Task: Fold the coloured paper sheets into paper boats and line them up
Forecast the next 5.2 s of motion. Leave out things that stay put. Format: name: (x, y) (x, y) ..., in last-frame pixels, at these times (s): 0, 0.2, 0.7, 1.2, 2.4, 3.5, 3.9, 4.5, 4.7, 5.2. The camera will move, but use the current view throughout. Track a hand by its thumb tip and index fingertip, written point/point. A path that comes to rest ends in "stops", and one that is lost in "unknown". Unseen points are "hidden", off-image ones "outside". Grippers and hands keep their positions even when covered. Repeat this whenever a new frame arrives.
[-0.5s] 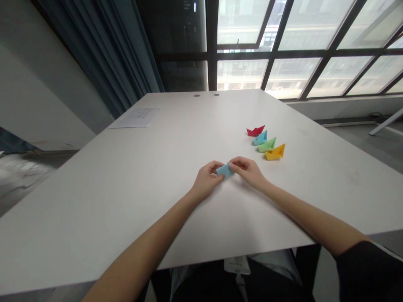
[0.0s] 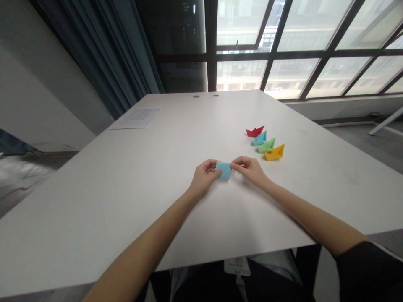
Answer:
left hand: (224, 171)/(222, 164) (222, 169)/(219, 163) (218, 165)/(217, 161) (218, 164)/(216, 159) (222, 165)/(220, 165) (226, 171)/(221, 172) (227, 175)/(223, 170) (221, 168)/(218, 162) (219, 171)/(221, 169) (219, 174)/(223, 173)
right hand: (231, 165)/(231, 167) (230, 166)/(230, 168) (233, 161)/(232, 162) (233, 161)/(232, 163) (224, 174)/(225, 173) (228, 175)/(228, 171) (229, 176)/(231, 177) (232, 174)/(233, 173) (233, 177)/(233, 174) (231, 181)/(231, 178)

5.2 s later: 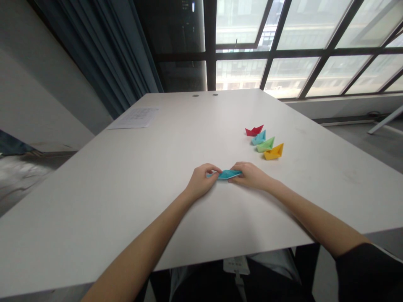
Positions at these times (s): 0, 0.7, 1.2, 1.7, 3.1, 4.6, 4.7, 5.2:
light blue origami paper: (226, 174) (228, 176) (227, 177) (227, 177) (282, 163) (288, 161) stops
left hand: (218, 174)/(222, 173) (226, 179)/(227, 172) (230, 181)/(227, 172) (230, 183)/(226, 172) (226, 187)/(221, 168) unknown
right hand: (230, 181)/(230, 177) (230, 177)/(226, 172) (229, 179)/(227, 175) (229, 178)/(225, 174) (287, 162)/(281, 162) (227, 166)/(224, 152) stops

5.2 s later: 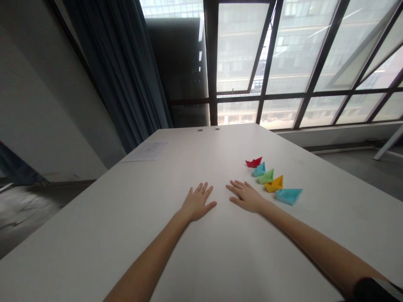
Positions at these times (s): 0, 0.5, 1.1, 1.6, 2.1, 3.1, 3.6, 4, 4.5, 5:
light blue origami paper: (288, 195) (288, 195) (288, 195) (288, 195) (288, 195) (276, 198) (222, 195) (213, 189) (220, 197) (219, 199)

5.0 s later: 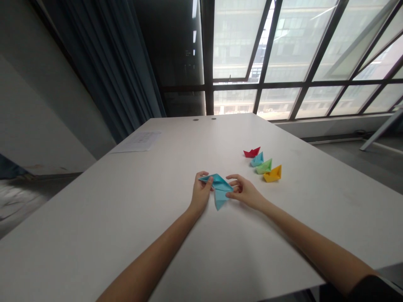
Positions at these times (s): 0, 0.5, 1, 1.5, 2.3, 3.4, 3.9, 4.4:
light blue origami paper: (219, 189) (222, 190) (224, 200) (224, 187) (220, 185) (221, 179) (223, 182) (225, 185)
left hand: (213, 177)/(208, 175) (208, 173)/(203, 174) (218, 180)/(210, 174) (219, 184)/(215, 178) (213, 181)/(206, 176) (226, 189)/(215, 171) (228, 192)/(220, 174) (217, 184)/(213, 173)
right hand: (227, 196)/(227, 180) (233, 191)/(226, 183) (230, 188)/(227, 188) (232, 183)/(232, 186) (229, 192)/(229, 177) (226, 193)/(229, 185) (227, 191)/(229, 182) (239, 184)/(235, 178)

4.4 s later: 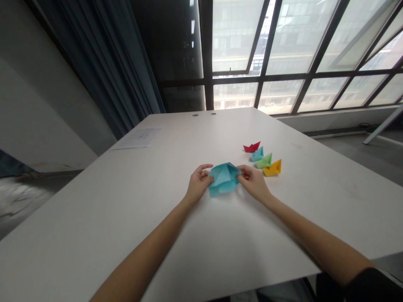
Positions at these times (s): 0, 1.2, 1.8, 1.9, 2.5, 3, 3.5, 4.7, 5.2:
light blue origami paper: (224, 179) (218, 183) (213, 186) (213, 185) (217, 190) (219, 189) (219, 187) (207, 175) (204, 179)
left hand: (216, 177)/(212, 166) (211, 177)/(209, 178) (197, 172)/(195, 169) (198, 174)/(198, 168) (224, 200)/(219, 178) unknown
right hand: (238, 177)/(233, 172) (234, 176)/(231, 176) (243, 171)/(242, 175) (242, 173)/(241, 177) (228, 185)/(224, 182) (228, 183)/(229, 183) (235, 177)/(234, 180) (260, 164)/(258, 164) (277, 172)/(274, 169)

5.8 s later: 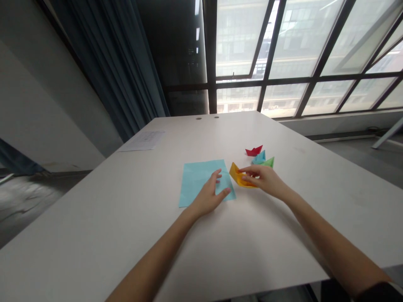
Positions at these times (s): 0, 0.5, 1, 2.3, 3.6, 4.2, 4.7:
yellow paper boat: (241, 177) (226, 195) (223, 195) (228, 193) (214, 186) (209, 179) (218, 190)
left hand: (228, 190)/(222, 171) (232, 201)/(225, 179) (225, 193)/(227, 182) (227, 194)/(224, 184) (207, 182)/(208, 181) (196, 175)/(197, 174) (210, 180)/(211, 184)
right hand: (243, 177)/(239, 175) (227, 199)/(235, 196) (235, 194)/(242, 193) (229, 186)/(230, 188) (231, 195)/(227, 195) (237, 189)/(237, 190) (228, 196)/(225, 189)

